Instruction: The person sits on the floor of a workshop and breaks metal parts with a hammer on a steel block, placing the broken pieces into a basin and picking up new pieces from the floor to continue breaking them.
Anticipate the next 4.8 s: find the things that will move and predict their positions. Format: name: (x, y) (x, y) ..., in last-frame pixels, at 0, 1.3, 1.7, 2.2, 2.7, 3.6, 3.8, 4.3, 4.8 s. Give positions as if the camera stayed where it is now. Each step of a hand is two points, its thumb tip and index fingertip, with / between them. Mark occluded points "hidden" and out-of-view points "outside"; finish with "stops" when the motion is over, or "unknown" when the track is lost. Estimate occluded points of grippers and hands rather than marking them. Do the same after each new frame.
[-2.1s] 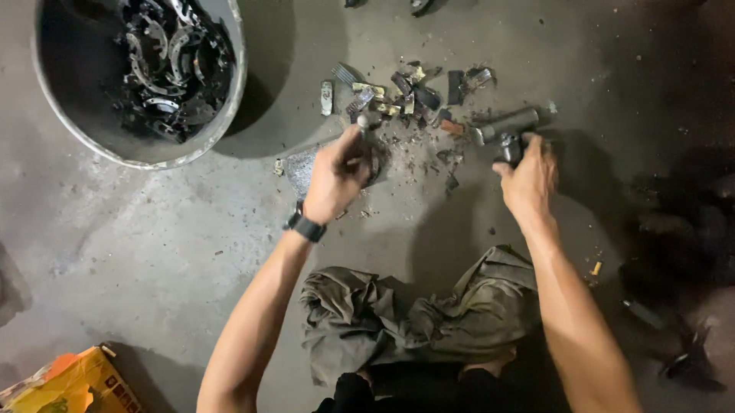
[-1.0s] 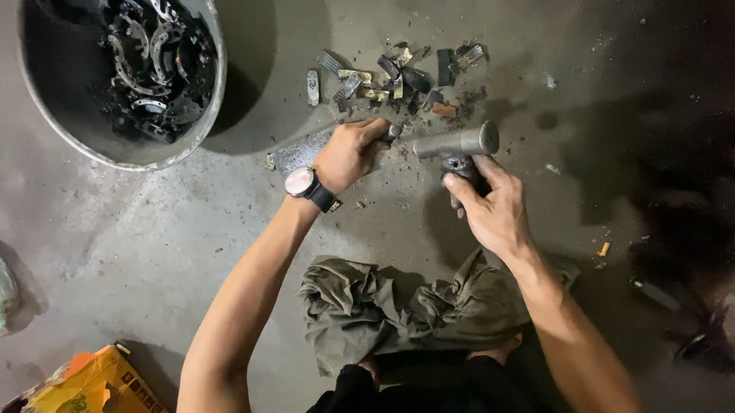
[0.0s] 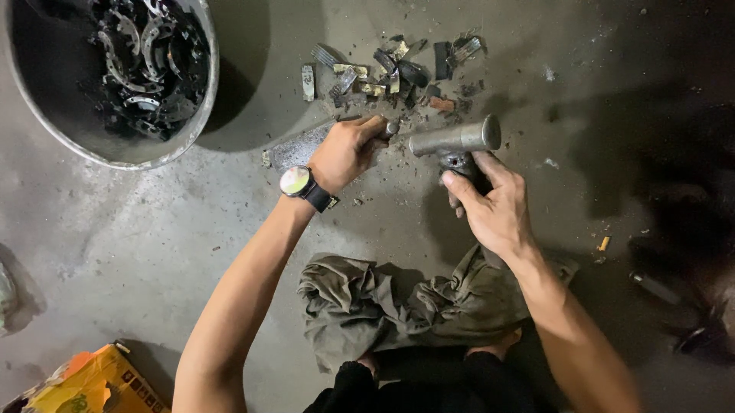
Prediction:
steel hammer: (458, 156) (458, 144) (451, 154) (448, 148) (446, 151) (466, 129) (480, 143) (462, 163) (478, 154)
steel chisel: (384, 133) (349, 116) (369, 141) (374, 112) (375, 116) (395, 184) (401, 196) stops
curved brake shoe: (322, 154) (322, 154) (322, 154) (322, 154) (322, 154) (322, 154) (286, 163) (331, 150) outside
left hand: (376, 143)/(377, 135) (350, 129)/(351, 111) (373, 160)/(373, 155) (375, 128)/(372, 111) (373, 128)/(378, 109) (388, 191)/(386, 177) (353, 150)/(356, 121) (393, 127)/(390, 122) (185, 125)/(134, 111)
right hand: (447, 177)/(447, 165) (447, 163)/(451, 151) (444, 171)/(451, 155) (443, 168)/(445, 159) (439, 169)/(442, 162) (455, 147)/(464, 130) (468, 161)/(476, 147) (456, 179)/(467, 162) (470, 169)/(481, 155)

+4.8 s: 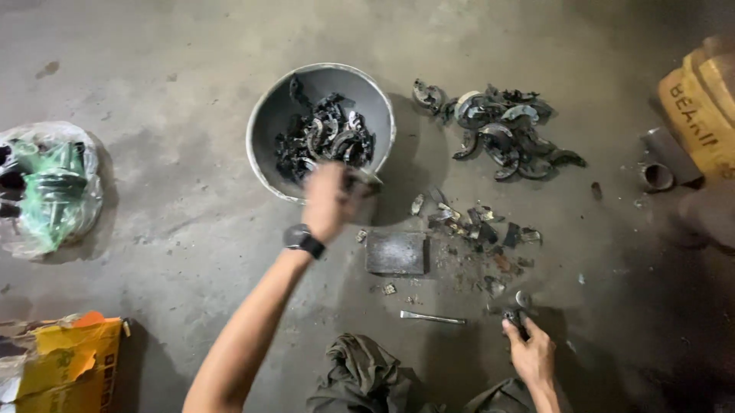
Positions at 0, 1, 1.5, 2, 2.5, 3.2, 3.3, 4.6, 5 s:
steel hammer: (514, 314) (583, 289) (561, 276) (563, 277) (483, 257) (482, 242) (454, 251) (488, 253) (523, 247)
rectangular steel block: (395, 254) (452, 265) (446, 257) stops
curved brake shoe: (466, 146) (466, 146) (485, 143) (459, 256) (446, 259) (445, 261) (438, 263) (440, 257) (440, 256)
left hand: (361, 192)/(346, 171) (436, 289)/(452, 237) (474, 164)/(470, 148) (447, 250)/(446, 257) (436, 262)/(434, 250) (438, 265)/(431, 256) (437, 269)/(431, 260) (431, 263)/(424, 258) (430, 264)/(423, 258)
right hand: (506, 322)/(514, 317) (576, 300)/(587, 293) (573, 294)/(575, 273) (573, 300)/(577, 275) (481, 285)/(488, 268) (479, 264)/(499, 235) (460, 271)/(469, 237) (477, 271)/(478, 256) (503, 266)/(517, 242)

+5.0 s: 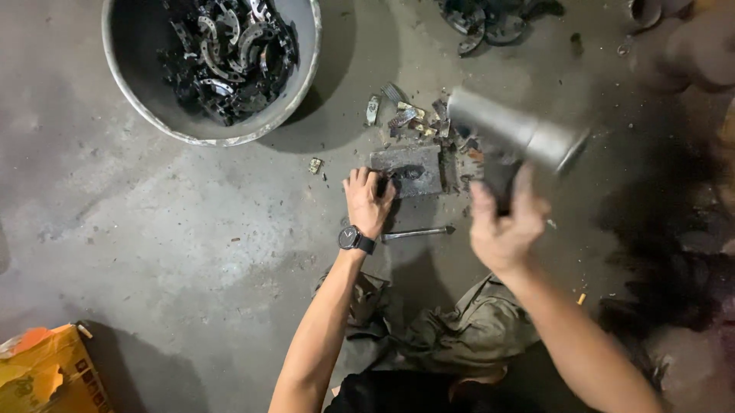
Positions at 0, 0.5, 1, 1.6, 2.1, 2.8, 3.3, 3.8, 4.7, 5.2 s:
steel hammer: (505, 155) (494, 174) (495, 182) (461, 180) (465, 172) (450, 195) (426, 175) (428, 178) (427, 198) (423, 197)
curved brake shoe: (401, 174) (399, 175) (395, 176) (399, 179) (394, 173) (392, 170) (387, 180) stops
left hand: (391, 185)/(383, 181) (389, 187)/(379, 182) (386, 190)/(374, 189) (386, 192)/(373, 187) (391, 206)/(395, 188) (397, 196)/(390, 185) (394, 202)/(388, 188) (394, 205)/(386, 194) (397, 197)/(387, 189) (396, 195)/(387, 190)
right hand: (482, 182)/(498, 151) (471, 193)/(477, 172) (472, 200)/(471, 190) (458, 201)/(465, 180) (458, 203)/(465, 172) (447, 212)/(453, 196) (435, 192)/(437, 173) (426, 203)/(432, 172) (436, 219)/(439, 207) (429, 211)/(433, 188)

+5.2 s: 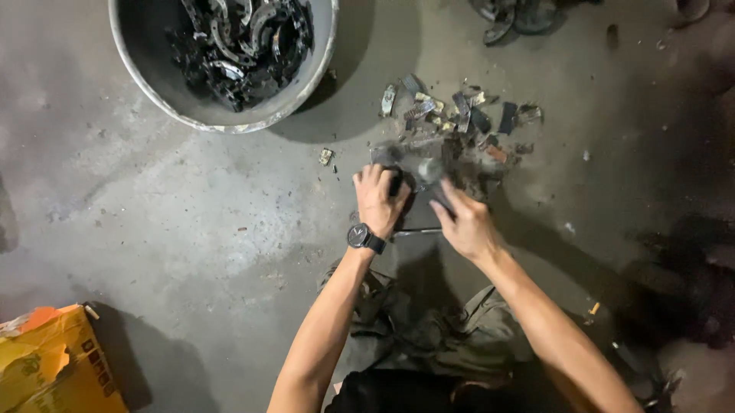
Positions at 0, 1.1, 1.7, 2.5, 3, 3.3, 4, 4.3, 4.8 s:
steel hammer: (434, 186) (471, 168) (471, 175) (442, 161) (446, 169) (506, 158) (563, 156) (563, 144) (563, 144)
curved brake shoe: (392, 164) (388, 161) (397, 176) (405, 171) (410, 174) (405, 175) (359, 80) hidden hidden
left hand: (406, 181)/(396, 176) (397, 178)/(387, 169) (372, 186)/(382, 186) (395, 180)/(392, 160) (398, 182)/(394, 165) (394, 186)/(392, 172) (374, 84)/(361, 64) (444, 36)/(456, 5) (461, 48)/(462, 45)
right hand: (439, 201)/(445, 177) (469, 197)/(485, 164) (466, 201)/(478, 174) (445, 183)/(462, 141) (453, 192)/(457, 163) (503, 184)/(520, 157) (550, 178)/(576, 156) (554, 176)/(575, 146) (554, 178)/(572, 150)

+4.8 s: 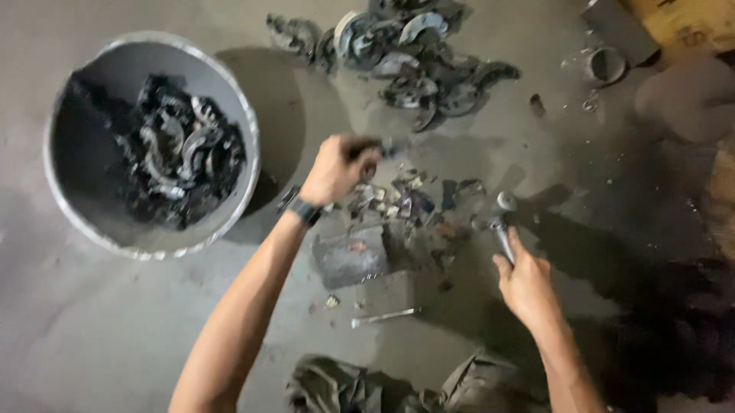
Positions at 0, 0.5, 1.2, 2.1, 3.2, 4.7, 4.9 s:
steel hammer: (501, 224) (448, 256) (357, 242) (357, 251) (394, 274) (396, 272) (389, 278)
curved brake shoe: (373, 149) (337, 254) (346, 258) (343, 261) (339, 259) (342, 265) (335, 262)
left hand: (375, 154)/(378, 148) (326, 270)/(318, 243) (337, 271)/(331, 255) (334, 271)/(325, 264) (333, 272)/(321, 269) (345, 290)/(336, 281) (341, 284)/(331, 276)
right hand: (497, 259)/(511, 229) (448, 285)/(464, 250) (376, 290)/(369, 246) (370, 292)/(369, 246) (387, 308)/(402, 275) (396, 307)/(408, 273) (390, 309)/(400, 275)

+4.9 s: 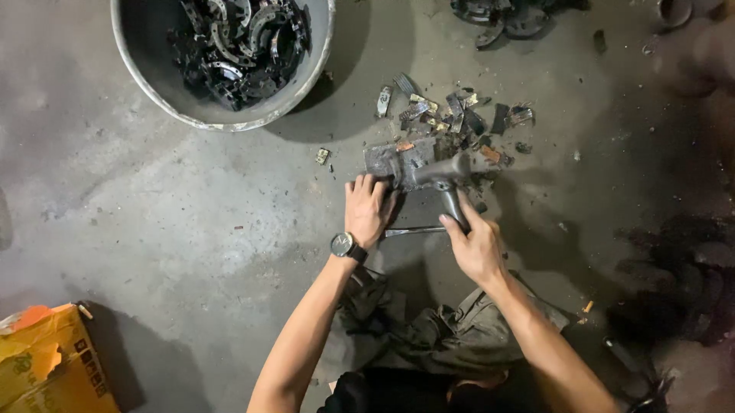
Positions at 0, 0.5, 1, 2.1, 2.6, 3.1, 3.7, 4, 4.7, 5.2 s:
steel hammer: (448, 188) (433, 194) (432, 167) (456, 173) (464, 164) (449, 187) (471, 136) (458, 172) (449, 172) (427, 161)
curved brake shoe: (392, 172) (385, 172) (389, 172) (386, 165) (387, 166) (377, 172) (378, 172) (400, 181) (401, 170) (398, 173)
left hand: (394, 195)/(385, 186) (397, 192)/(391, 182) (397, 195)/(386, 187) (398, 190)/(386, 179) (397, 190)/(384, 177) (383, 184)/(374, 177) (379, 191)/(376, 183) (393, 169)/(390, 167) (384, 174)/(387, 150) (388, 181)/(390, 160)
right hand: (446, 218)/(458, 186) (428, 216)/(441, 189) (437, 197)/(447, 165) (450, 200)/(463, 171) (457, 193)/(475, 160) (446, 212)/(460, 183) (464, 172)/(478, 140) (453, 207)/(465, 175) (449, 204)/(464, 170) (438, 195)/(441, 158)

